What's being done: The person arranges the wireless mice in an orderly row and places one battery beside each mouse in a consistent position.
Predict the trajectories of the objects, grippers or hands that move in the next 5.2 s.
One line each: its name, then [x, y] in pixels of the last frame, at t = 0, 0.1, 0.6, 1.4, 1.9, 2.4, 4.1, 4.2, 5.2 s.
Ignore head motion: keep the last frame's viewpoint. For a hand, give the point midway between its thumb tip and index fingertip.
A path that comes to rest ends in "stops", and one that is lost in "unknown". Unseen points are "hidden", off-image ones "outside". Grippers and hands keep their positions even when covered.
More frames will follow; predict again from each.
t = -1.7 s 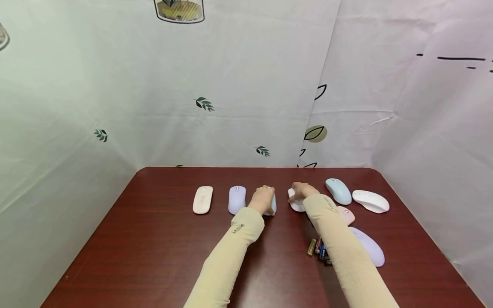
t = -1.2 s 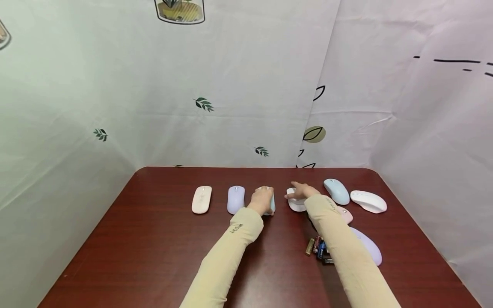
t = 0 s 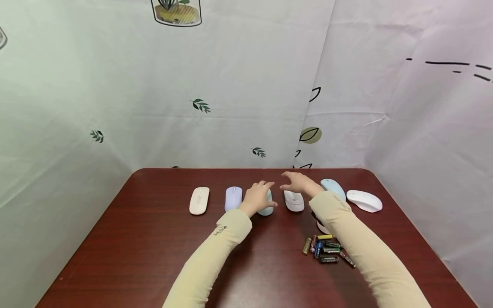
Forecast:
pale pink wireless mouse: [333, 217] [333, 217] [333, 217] [333, 217] [333, 217] [333, 217] hidden [330, 218] [310, 209]
left hand: [272, 195] [269, 195] [248, 193] [213, 196] [202, 197] [197, 201] [193, 207] stops
right hand: [278, 182] [278, 182] [276, 175] [290, 176] [305, 181] [323, 205] unknown

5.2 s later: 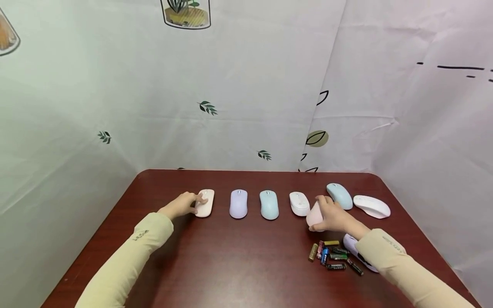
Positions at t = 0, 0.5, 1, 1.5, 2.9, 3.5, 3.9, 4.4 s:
pale pink wireless mouse: [318, 214] [283, 222] [239, 242] [208, 252] [191, 250] stops
right hand: [312, 216] [275, 224] [231, 246] [198, 258] [182, 260] [176, 260] [177, 267] [197, 282]

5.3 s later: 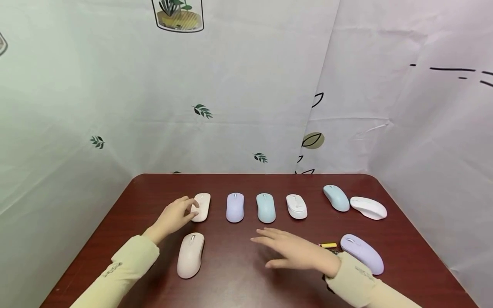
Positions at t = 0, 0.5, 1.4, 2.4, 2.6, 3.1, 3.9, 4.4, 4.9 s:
large lavender wireless mouse: [362, 253] [362, 253] [362, 253] [355, 244] [347, 241] [319, 236] [279, 237] [251, 231] [233, 242]
left hand: [193, 214] [200, 228] [192, 260] stops
right hand: [255, 254] [306, 224] [345, 255] [338, 241] [329, 234] [305, 227] [265, 228] [237, 225] [219, 236]

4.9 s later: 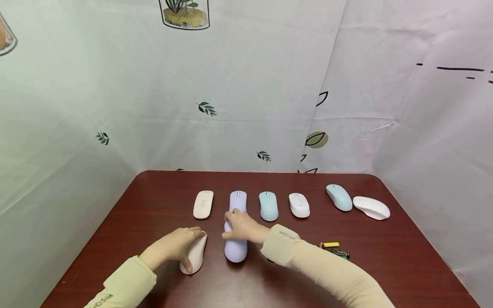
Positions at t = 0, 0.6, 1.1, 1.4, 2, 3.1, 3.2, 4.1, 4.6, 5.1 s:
large lavender wireless mouse: [236, 240] [236, 248] stops
left hand: [192, 257] [193, 257] [192, 257] [193, 257] [192, 257] [191, 258] [191, 258] [227, 235] [242, 237] [245, 250]
right hand: [222, 233] [220, 239] [220, 241] [220, 242] [220, 242] [278, 231] [284, 230] [329, 191] [332, 193] [330, 195]

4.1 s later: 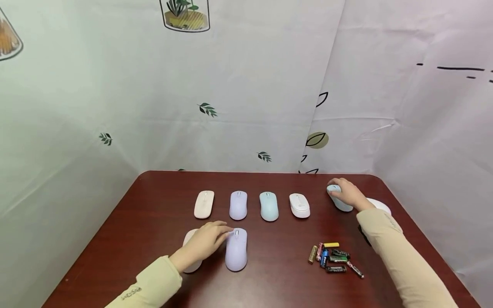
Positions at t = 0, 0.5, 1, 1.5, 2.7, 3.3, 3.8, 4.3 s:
light blue wireless mouse: [340, 198] [340, 198] [339, 197] [339, 198] [336, 198] [328, 196] [317, 194] [299, 203]
left hand: [227, 235] [242, 237] [245, 250] [235, 257] stops
right hand: [329, 191] [332, 194] [331, 195] [332, 196] [329, 193] [323, 189] [311, 185] [288, 195]

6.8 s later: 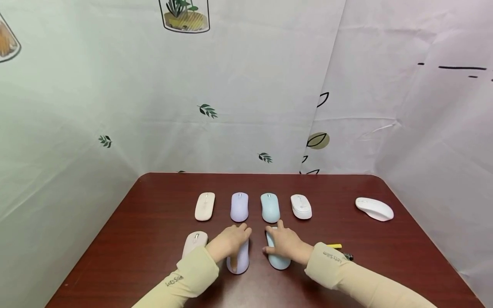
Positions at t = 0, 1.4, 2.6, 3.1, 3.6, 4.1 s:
left hand: [236, 259] [238, 258] [282, 249] [286, 262] stops
right hand: [262, 244] [311, 212] [363, 192] [359, 201] [367, 210] [363, 208]

